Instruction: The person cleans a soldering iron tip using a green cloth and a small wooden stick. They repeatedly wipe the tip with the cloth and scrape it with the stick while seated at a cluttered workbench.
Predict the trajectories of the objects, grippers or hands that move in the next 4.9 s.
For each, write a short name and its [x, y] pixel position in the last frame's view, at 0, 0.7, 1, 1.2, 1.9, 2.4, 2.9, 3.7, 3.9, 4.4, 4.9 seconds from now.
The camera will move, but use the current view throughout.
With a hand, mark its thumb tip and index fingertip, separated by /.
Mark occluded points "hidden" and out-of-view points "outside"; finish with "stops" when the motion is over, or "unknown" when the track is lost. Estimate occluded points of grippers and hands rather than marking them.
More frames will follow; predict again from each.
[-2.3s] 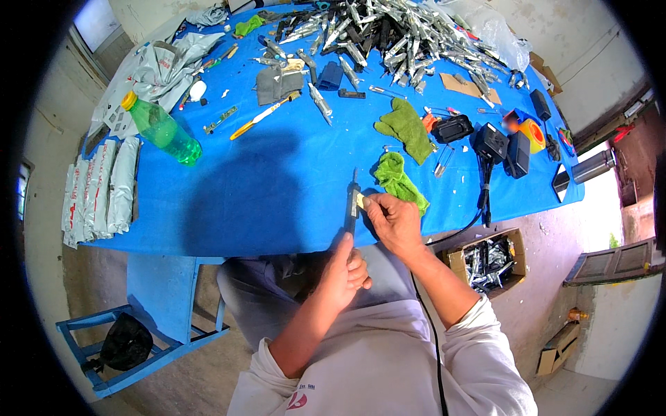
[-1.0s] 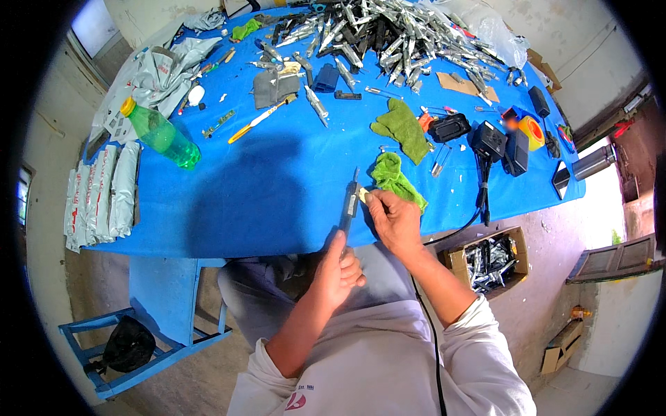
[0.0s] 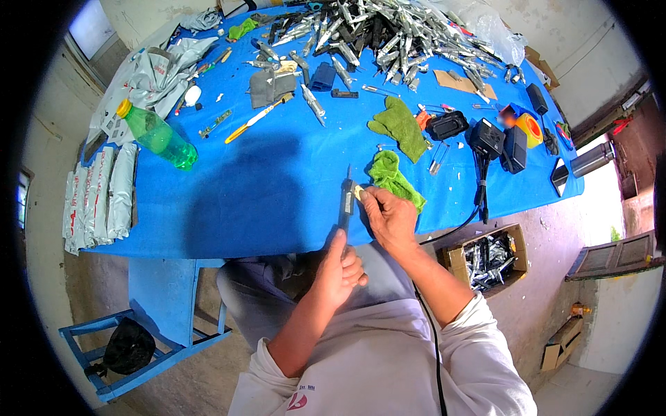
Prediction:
small pale yellow scraper stick: [359, 192] [361, 190] [358, 191] [358, 191] [353, 208] [356, 194] [357, 206] [358, 184] [354, 187] [374, 179] [369, 184]
right hand: [365, 194]/[367, 193] [366, 193]/[370, 191] [364, 194]/[368, 191] [363, 194]/[368, 191] [362, 206]/[364, 207] [364, 195]/[365, 193] [366, 204]/[366, 208] [357, 196]/[367, 193] [356, 198]/[364, 194] [362, 192]/[367, 197] [360, 194]/[374, 194]

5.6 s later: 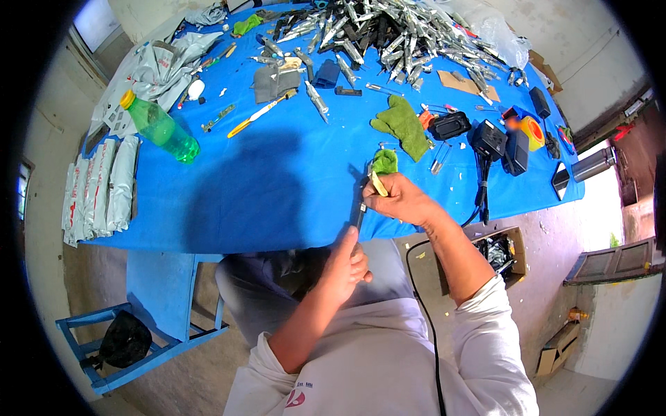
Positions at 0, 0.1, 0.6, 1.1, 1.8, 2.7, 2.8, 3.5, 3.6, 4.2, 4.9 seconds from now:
dark gray soldering iron: [359, 208] [360, 208] [362, 204] [361, 206] [363, 212] [362, 210] [362, 210] [362, 209] [362, 210] [357, 220] [355, 224]
small pale yellow scraper stick: [378, 184] [382, 185] [460, 215] [490, 251] [468, 240] [459, 240] [460, 240] [469, 246] [470, 245] [426, 231] [374, 220]
left hand: [350, 228]/[349, 262] [350, 227]/[349, 261] [349, 224]/[347, 259] [349, 226]/[345, 260] [357, 234]/[349, 264] [355, 232]/[347, 262] [355, 232]/[347, 262] [354, 232]/[348, 262] [353, 232]/[347, 263] [348, 243]/[342, 271] [341, 246]/[342, 278]
right hand: [364, 202]/[368, 203] [371, 205]/[372, 207] [445, 234]/[443, 237] [476, 253]/[477, 255] [457, 244]/[460, 247] [441, 249]/[452, 251] [441, 248]/[449, 248] [455, 246]/[453, 247] [457, 245]/[456, 248] [427, 239]/[419, 232] [377, 229]/[380, 209]

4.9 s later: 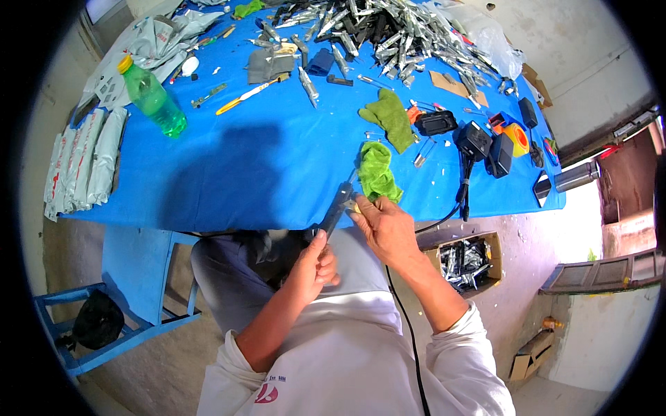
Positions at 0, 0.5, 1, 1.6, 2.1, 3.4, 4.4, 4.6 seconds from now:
small pale yellow scraper stick: [355, 207] [353, 204] [352, 199] [353, 194] [386, 192] [361, 197] [348, 196] [356, 189]
left hand: [319, 231]/[319, 264] [328, 233]/[327, 263] [336, 235]/[331, 265] [341, 235]/[332, 264] stops
right hand: [357, 216]/[361, 197] [358, 215]/[360, 204] [362, 209]/[361, 201] [361, 203]/[361, 197] [371, 193]/[370, 185] [365, 206]/[368, 199] [358, 202]/[360, 194] [360, 197]/[364, 192]

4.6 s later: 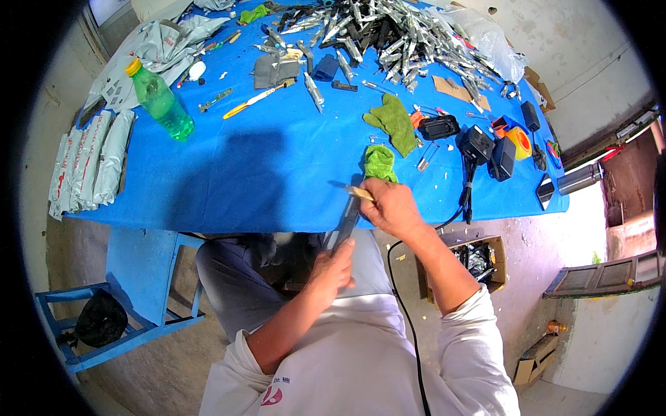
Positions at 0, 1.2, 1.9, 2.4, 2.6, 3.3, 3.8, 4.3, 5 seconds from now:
small pale yellow scraper stick: [360, 192] [368, 189] [362, 189] [365, 190] [364, 191] [363, 196] [361, 192] [356, 194] [380, 183]
left hand: [350, 240]/[334, 267] [350, 240]/[335, 265] [341, 238]/[335, 268] [333, 234]/[332, 267] [334, 234]/[333, 267] unknown

